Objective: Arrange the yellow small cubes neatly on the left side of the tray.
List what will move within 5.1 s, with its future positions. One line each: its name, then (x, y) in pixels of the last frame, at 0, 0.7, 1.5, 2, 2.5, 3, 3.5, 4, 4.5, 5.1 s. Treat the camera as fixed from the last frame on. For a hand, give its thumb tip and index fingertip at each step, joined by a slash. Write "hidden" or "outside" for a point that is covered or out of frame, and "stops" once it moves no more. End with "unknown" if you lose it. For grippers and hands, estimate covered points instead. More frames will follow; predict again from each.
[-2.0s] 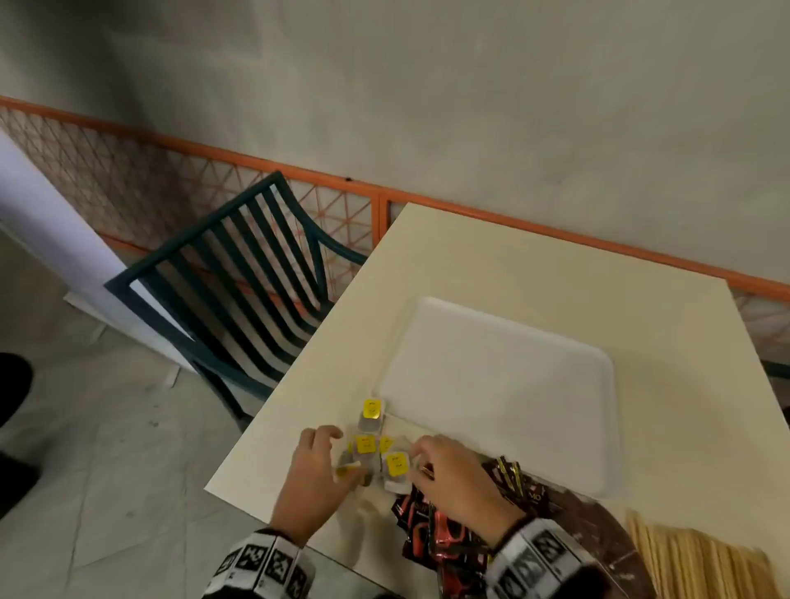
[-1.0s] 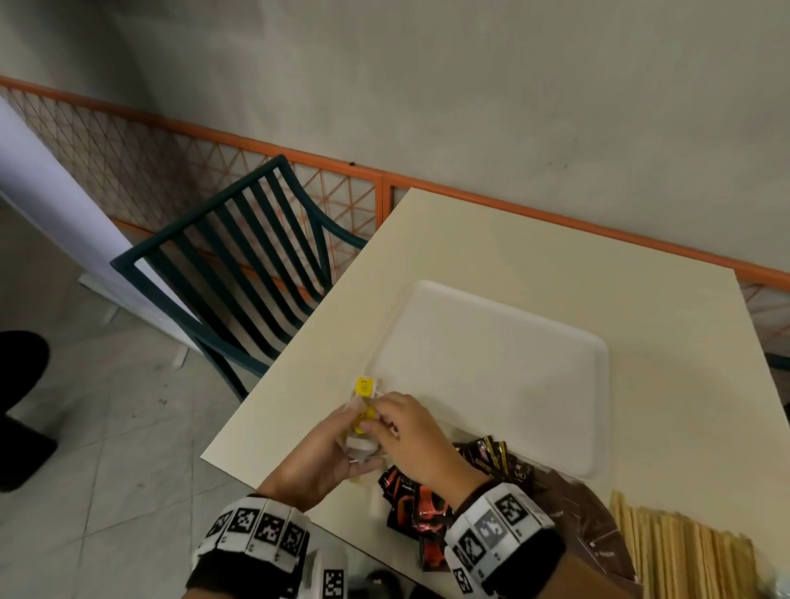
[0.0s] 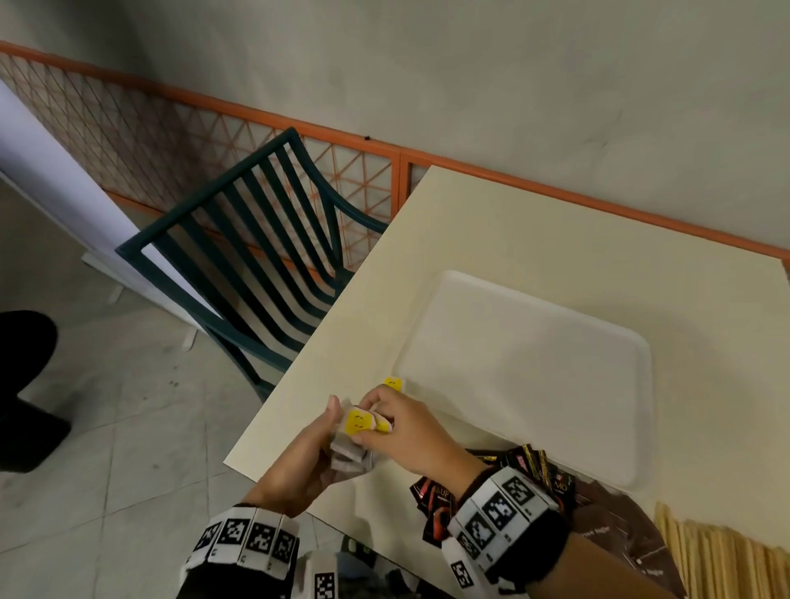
tea bag with yellow tag: hidden hidden (407, 428) (410, 377) (444, 331) (453, 290) (452, 283) stops
tea bag with yellow tag: hidden hidden hidden hidden (403, 344) (399, 330) (408, 325) (411, 323) (428, 319) (471, 295)
tea bag with yellow tag: hidden hidden hidden hidden (374, 344) (373, 329) (381, 325) (385, 323) stops
left hand: (344, 402)/(377, 429) (373, 426)/(366, 436) (378, 430)/(371, 422) (392, 361)/(399, 368) (402, 338)/(401, 333) (392, 324)/(394, 316) (401, 322)/(403, 312) (405, 319)/(407, 312) (404, 309)/(408, 300) (406, 314)/(407, 303)
right hand: (350, 431)/(357, 411) (404, 379)/(410, 377) (409, 425)/(409, 414) (410, 378)/(403, 361) (447, 335)/(453, 325) (459, 290)/(471, 282) (459, 314)/(443, 285) (443, 295)/(440, 303) (433, 327)/(433, 323) (470, 298)/(484, 298)

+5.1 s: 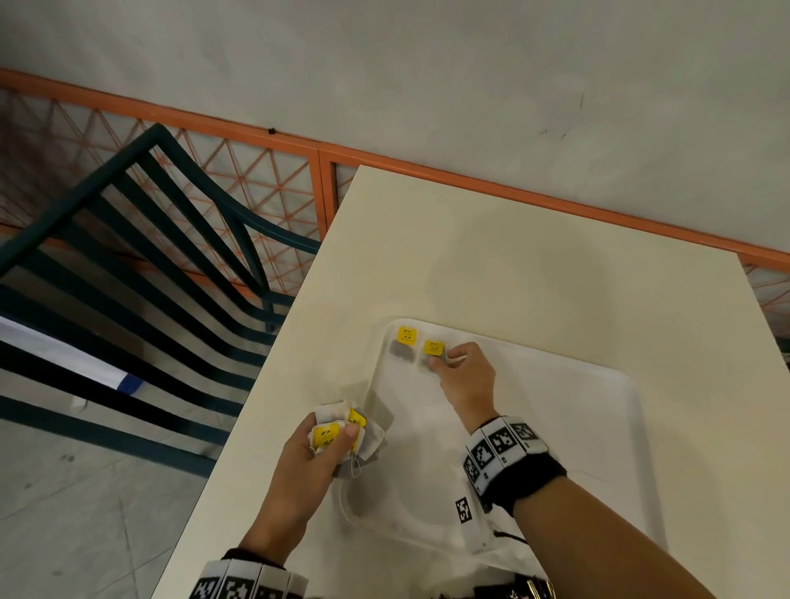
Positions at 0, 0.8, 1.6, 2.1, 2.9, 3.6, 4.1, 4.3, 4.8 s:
tea bag with yellow tag: hidden (363, 416) (404, 403) (404, 403) (391, 374) stops
tea bag with yellow tag: (328, 436) (324, 429) (294, 435) (284, 434) (295, 433) (304, 438) (308, 438) (315, 442) (317, 459)
left hand: (351, 422)/(350, 405) (351, 416)/(357, 398) (321, 419)/(323, 403) (307, 417)/(306, 400) (318, 414)/(320, 406) (330, 420)/(332, 406) (335, 425)/(341, 410) (342, 429)/(348, 413) (344, 449)/(348, 439)
right hand: (430, 357)/(448, 357) (385, 393)/(377, 393) (414, 405)/(419, 409) (446, 454)/(407, 439) (392, 404)/(375, 379) (423, 390)/(435, 396) (423, 379)/(437, 382) (386, 390)/(389, 397) (381, 408)/(380, 406)

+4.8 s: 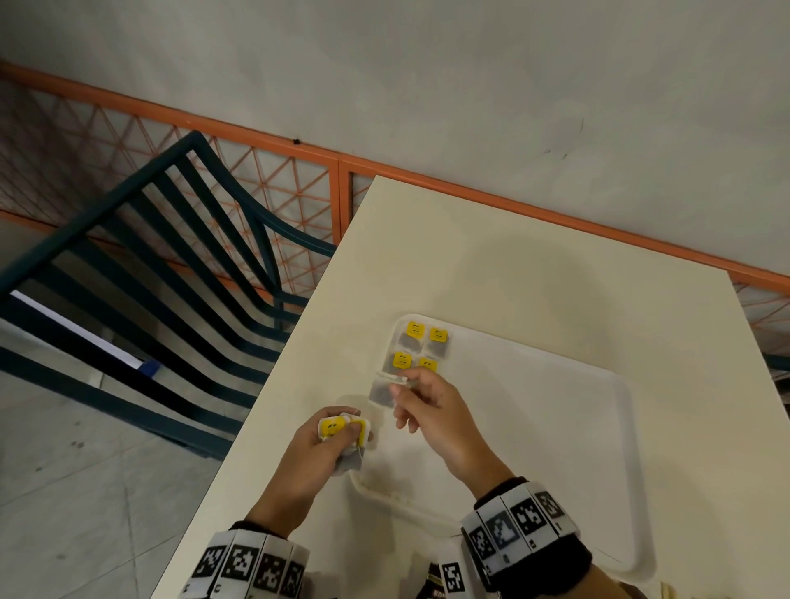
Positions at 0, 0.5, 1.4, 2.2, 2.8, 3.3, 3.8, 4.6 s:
tea bag with yellow tag: (388, 389) (378, 415) (387, 398) stops
tea bag with yellow tag: hidden hidden hidden (374, 439) (413, 408) stops
tea bag with yellow tag: hidden hidden hidden hidden (323, 448) (342, 445) (349, 456) (380, 432)
tea bag with yellow tag: (333, 429) (335, 432) (315, 427) hidden hidden hidden hidden (300, 462)
left hand: (357, 422)/(362, 413) (356, 427)/(374, 415) (337, 415)/(348, 422) (361, 445)/(369, 439) (339, 443)/(346, 439) (356, 442)/(369, 444) (359, 471)/(374, 465) (329, 455)/(338, 455)
right hand: (393, 386)/(392, 383) (386, 417)/(397, 411) (393, 400)/(405, 412) (379, 451)/(377, 449) (420, 414)/(442, 406) (368, 426)/(379, 433) (356, 468)/(363, 465) (386, 441)/(394, 438)

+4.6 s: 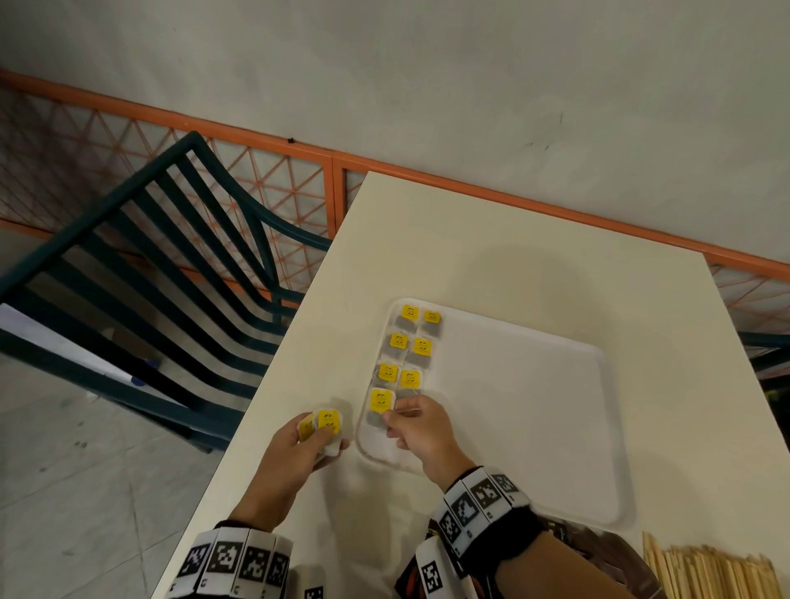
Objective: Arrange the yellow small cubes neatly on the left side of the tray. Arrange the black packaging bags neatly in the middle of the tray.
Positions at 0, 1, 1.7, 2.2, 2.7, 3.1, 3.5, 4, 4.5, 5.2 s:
tea bag with yellow tag: (328, 426) (390, 416) (406, 405) stops
tea bag with yellow tag: (307, 429) (338, 433) (373, 427) (389, 437) stops
stack of black coffee sachets: hidden hidden hidden (465, 579) (463, 577) (450, 575) (398, 540) (430, 574) (434, 552) (409, 481)
left hand: (334, 423)/(342, 424) (347, 432)/(371, 427) (370, 431)/(378, 426) (386, 442)/(378, 417) outside/(429, 524) outside/(425, 567) (413, 555)/(409, 487) (437, 534)/(486, 531) (458, 471)/(483, 462) (428, 509)/(443, 439)
right hand: (386, 412)/(394, 408) (392, 423)/(394, 422) (420, 411)/(435, 418) (498, 509)/(501, 510) outside/(464, 499) (478, 570)/(471, 529) (494, 538)/(494, 499) (421, 551)/(413, 443) outside/(440, 419) (434, 469)/(462, 424)

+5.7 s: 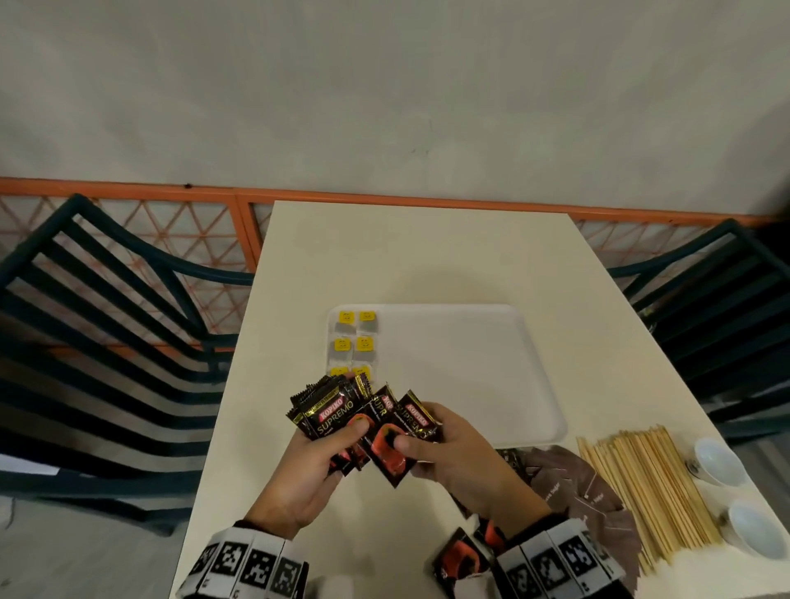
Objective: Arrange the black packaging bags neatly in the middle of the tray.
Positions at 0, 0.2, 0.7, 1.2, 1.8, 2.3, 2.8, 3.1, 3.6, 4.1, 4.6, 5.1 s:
stack of black coffee sachets: (358, 426) (377, 417) (443, 417) (455, 408) (412, 386) (410, 404) (407, 390) (413, 364) (387, 352) (343, 356) (337, 360) (356, 354)
black coffee sachet: hidden hidden hidden hidden hidden hidden hidden hidden (412, 329) (387, 317) (392, 307) (395, 296)
left hand: (379, 425)/(362, 386) (395, 422)/(386, 382) (442, 416)/(436, 387) (448, 406)/(445, 383) (426, 377)/(434, 374) (412, 381)/(422, 383) (388, 352)/(413, 369) (409, 343)/(430, 345) (396, 365)/(405, 360) (356, 356)/(359, 347) (352, 363)/(353, 351) (373, 355)/(370, 345)
right hand: (393, 444)/(396, 412) (406, 428)/(401, 411) (464, 428)/(455, 396) (472, 400)/(458, 387) (411, 389)/(398, 340) (411, 448)/(368, 356) (400, 429)/(366, 350) (401, 414)/(377, 324) (386, 385)/(386, 306) (394, 337)/(394, 336) (400, 316)/(405, 314) (394, 309)/(398, 317)

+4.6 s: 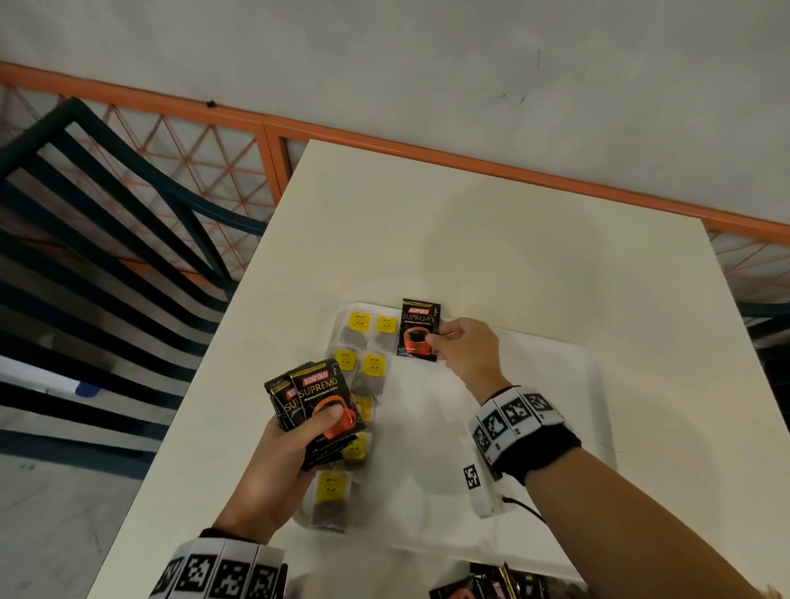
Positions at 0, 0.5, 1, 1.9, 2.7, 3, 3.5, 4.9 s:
stack of black coffee sachets: (316, 410) (346, 405) (365, 402) (358, 408) (341, 416) (335, 414) (344, 417) (363, 424)
black coffee sachet: hidden hidden (413, 373) (456, 337) stops
black coffee sachet: hidden hidden hidden hidden (392, 375) (414, 357) (410, 353) (415, 344)
left hand: (340, 414)/(347, 390) (371, 407)/(374, 385) (380, 407)/(394, 391) (373, 419)/(376, 391) (353, 411)/(363, 394) (346, 411)/(353, 392) (353, 414)/(356, 396) (369, 416)/(376, 399)
right hand: (429, 335)/(437, 334) (421, 334)/(423, 345) (426, 402)/(426, 397) (472, 353)/(478, 353) (416, 397)/(402, 389) (433, 379)/(434, 371) (429, 375)/(426, 378) (436, 408)/(433, 401)

